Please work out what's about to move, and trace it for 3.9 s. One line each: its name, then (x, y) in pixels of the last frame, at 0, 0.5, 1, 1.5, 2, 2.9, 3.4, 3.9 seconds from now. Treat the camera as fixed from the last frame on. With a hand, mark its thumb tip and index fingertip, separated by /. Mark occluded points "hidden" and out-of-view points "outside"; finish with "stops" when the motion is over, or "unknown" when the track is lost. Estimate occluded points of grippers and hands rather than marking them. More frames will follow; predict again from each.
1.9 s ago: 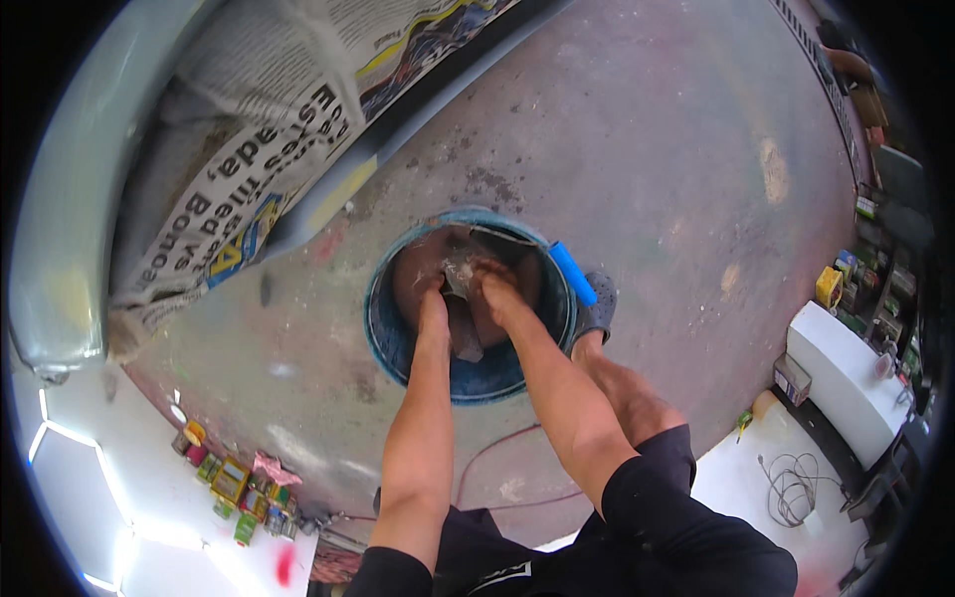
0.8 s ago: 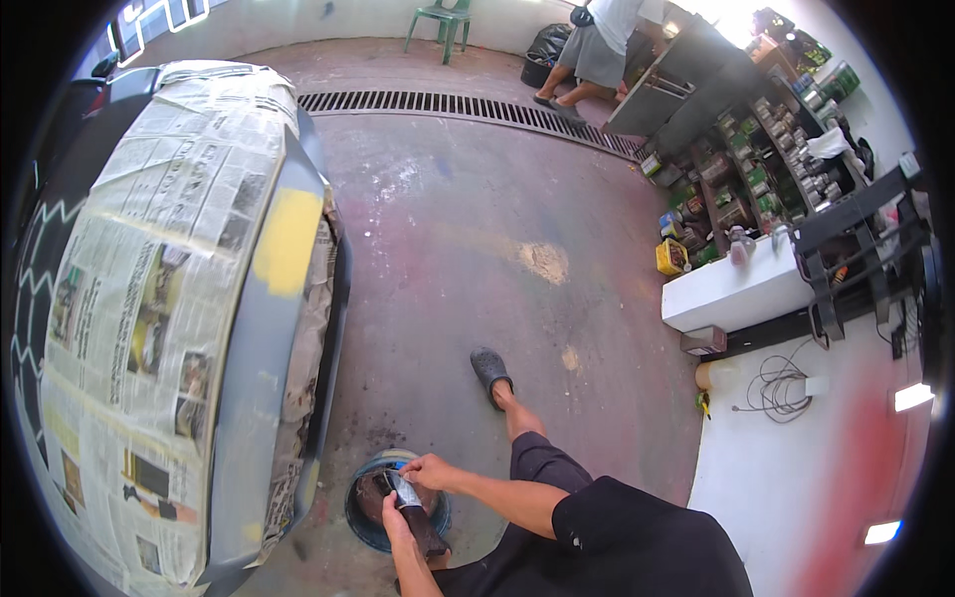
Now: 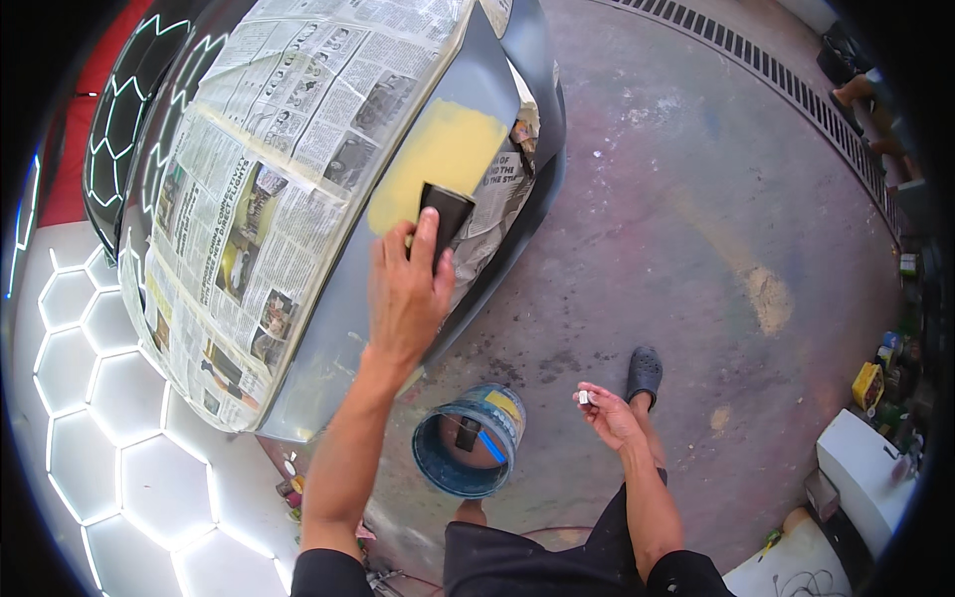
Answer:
long black sanding block with sandpaper: (422, 251) (415, 180) (407, 208) (408, 247) (420, 226) (394, 177) (394, 176) (384, 202)
small white chunk: (583, 397) (549, 388) (559, 375) (565, 371) (561, 376) stops
left hand: (444, 263)/(430, 214) (435, 195)/(443, 147) (428, 206)/(438, 160) (426, 236)/(436, 194) (437, 215)/(447, 171) (415, 184)/(418, 134) (412, 176)/(416, 127) (405, 190)/(405, 145)
right hand: (589, 394)/(579, 386) (551, 387)/(542, 381) (563, 372)/(554, 365) (569, 369)/(559, 362) (563, 373)/(553, 368) stops

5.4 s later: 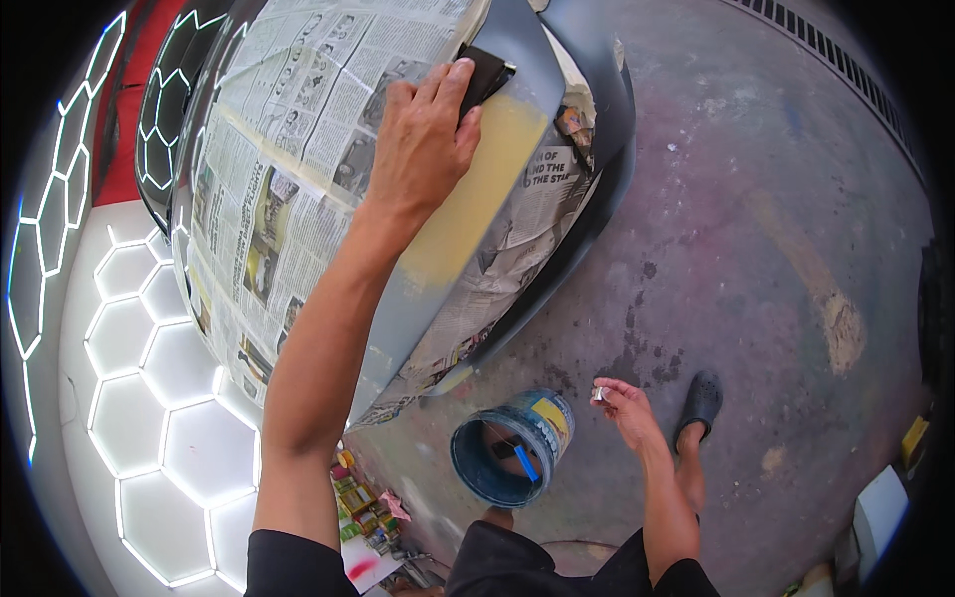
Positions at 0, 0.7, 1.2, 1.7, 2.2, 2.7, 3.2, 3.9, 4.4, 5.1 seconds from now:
long black sanding block with sandpaper: (437, 125) (389, 267) (431, 198) (466, 136) (479, 195) (489, 217) (502, 159) (469, 225) (498, 171) (426, 310)
left hand: (467, 129)/(464, 76) (409, 255)/(398, 207) (458, 207)/(463, 155) (497, 146)/(502, 95) (502, 195)/(516, 142) (508, 213)/(526, 161) (530, 156)/(543, 104) (484, 241)/(508, 188) (517, 169)/(549, 119) (449, 305)/(473, 265)

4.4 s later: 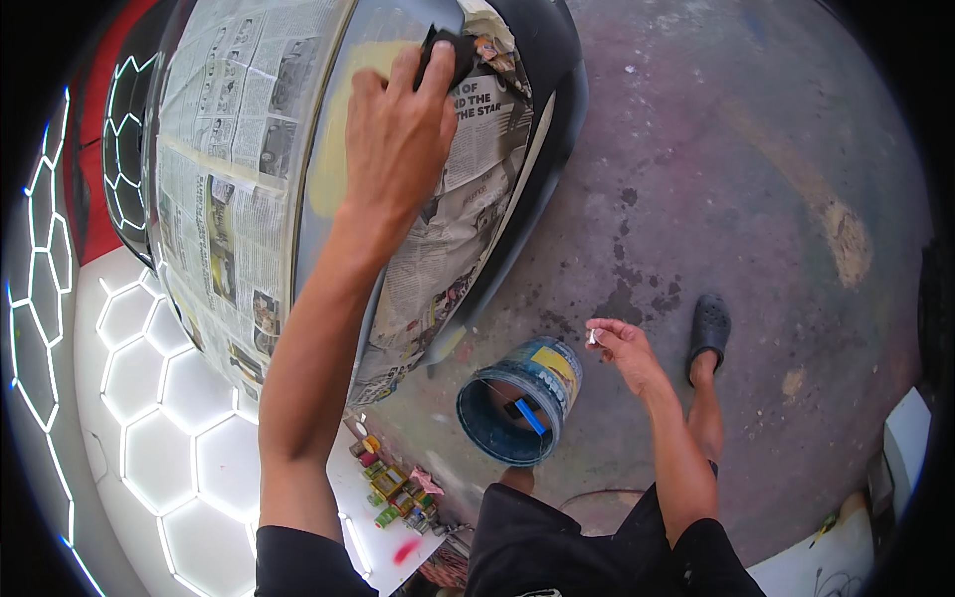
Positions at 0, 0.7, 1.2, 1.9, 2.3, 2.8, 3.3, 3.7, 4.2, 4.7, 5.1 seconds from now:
long black sanding block with sandpaper: (407, 116) (368, 274) (373, 237) (393, 193) (394, 210) (396, 165) (398, 184) (371, 223) (367, 248) (370, 181) (357, 165)
left hand: (429, 110)/(446, 51) (395, 265)/(403, 217) (400, 229)/(396, 186) (422, 179)/(430, 126) (422, 185)/(446, 129) (420, 161)/(441, 106) (417, 161)/(448, 109) (399, 205)/(396, 159) (392, 229)/(390, 184) (393, 177)/(369, 126) (379, 148)/(353, 104)

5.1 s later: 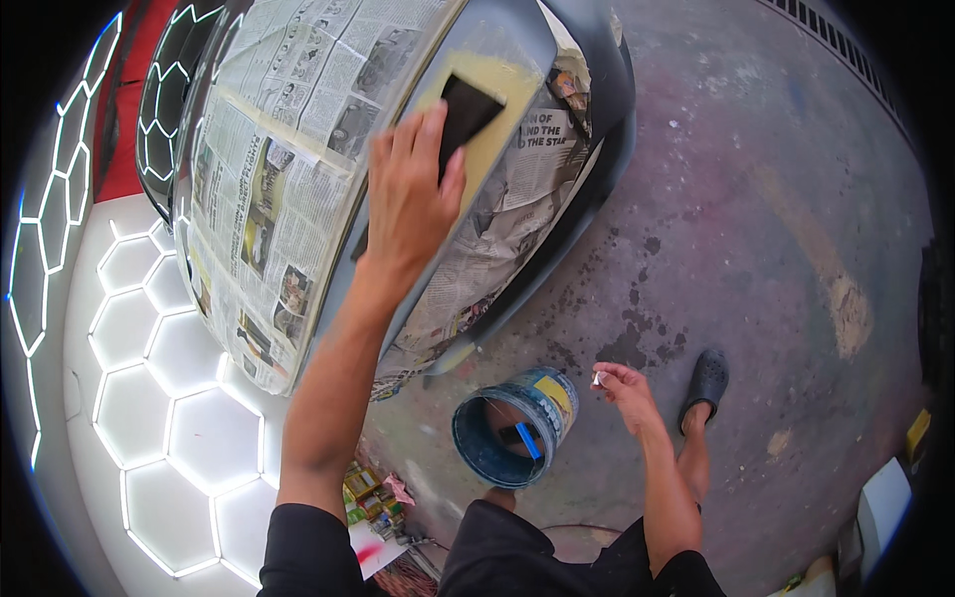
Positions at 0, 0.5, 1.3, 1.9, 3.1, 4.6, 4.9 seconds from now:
long black sanding block with sandpaper: (428, 164) (421, 117) (427, 281) (542, 155) (468, 131) (451, 194) (461, 260)
small white chunk: (598, 379) (585, 377) (743, 329) (471, 44) outside outside outside
left hand: (453, 154)/(439, 104) (454, 121)/(444, 71) (447, 282)/(400, 258) (515, 145)/(505, 203) (439, 136)/(430, 184) (417, 218)/(412, 265) (423, 258)/(422, 306)
right hand: (600, 376)/(592, 369) (591, 374)/(584, 368) (754, 325)/(740, 319) (456, 21)/(459, 49) outside outside outside

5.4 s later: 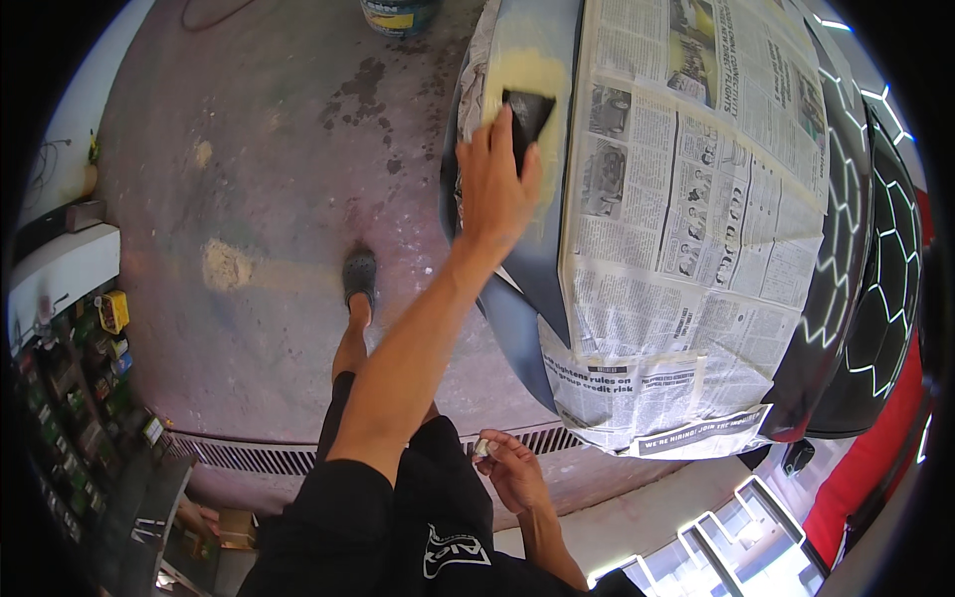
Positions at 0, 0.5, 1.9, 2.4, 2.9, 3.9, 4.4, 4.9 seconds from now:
long black sanding block with sandpaper: (510, 167) (518, 234) (505, 221) (479, 230) (471, 120) (473, 116) (499, 125) (530, 177)
left hand: (533, 153)/(503, 110) (536, 209)/(510, 165) (528, 202)/(513, 161) (506, 217)/(488, 176) (501, 108)/(483, 72) (506, 118)/(492, 79) (524, 113)/(507, 75) (556, 151)/(541, 107)

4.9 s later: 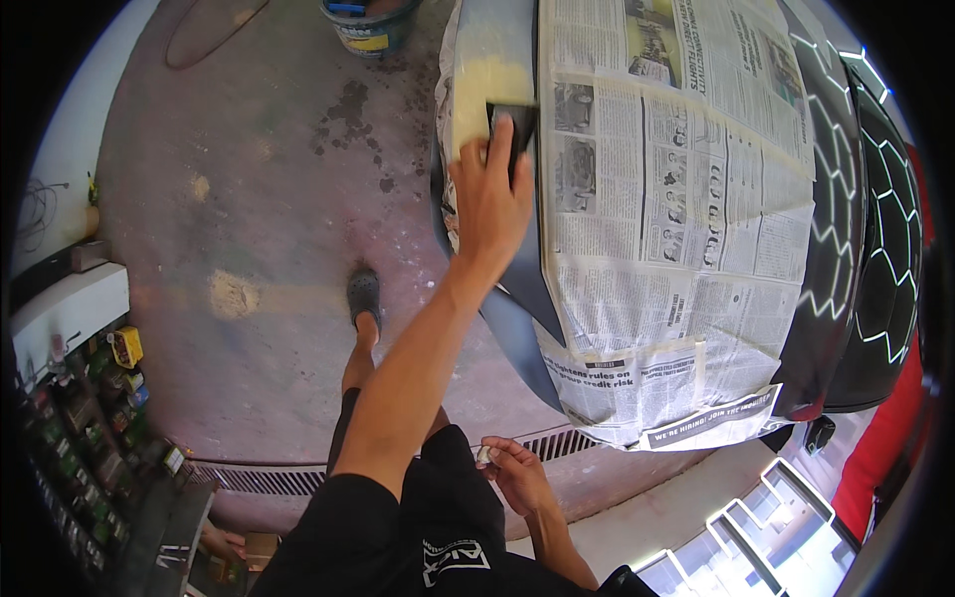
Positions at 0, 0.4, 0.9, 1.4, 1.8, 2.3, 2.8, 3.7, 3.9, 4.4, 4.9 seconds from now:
long black sanding block with sandpaper: (501, 179) (460, 193) (280, 205) (221, 69) outside (358, 38) (342, 23) (329, 42) (321, 49) (329, 41) (339, 33)
small white chunk: (485, 455) (479, 395) (286, 138) (330, 42) (352, 7) hidden hidden hidden hidden hidden hidden
left hand: (523, 150)/(503, 108) (476, 171)/(467, 134) (263, 162)/(293, 149) (225, 40)/(248, 39) outside (382, 21)/(378, 32) (368, 10)/(362, 25) (361, 29)/(353, 36) (349, 36)/(342, 43) (361, 30)/(357, 36) (364, 18)/(362, 29)
right hand: (491, 450)/(482, 441) (489, 391)/(481, 378) (291, 147)/(294, 135) (237, 42)/(240, 28) (358, 1)/(357, 5) (388, 38)/(391, 46) (372, 16)/(377, 21) (350, 55)/(343, 62) (347, 54)/(339, 60) (352, 54)/(341, 60) (365, 30)/(351, 38)

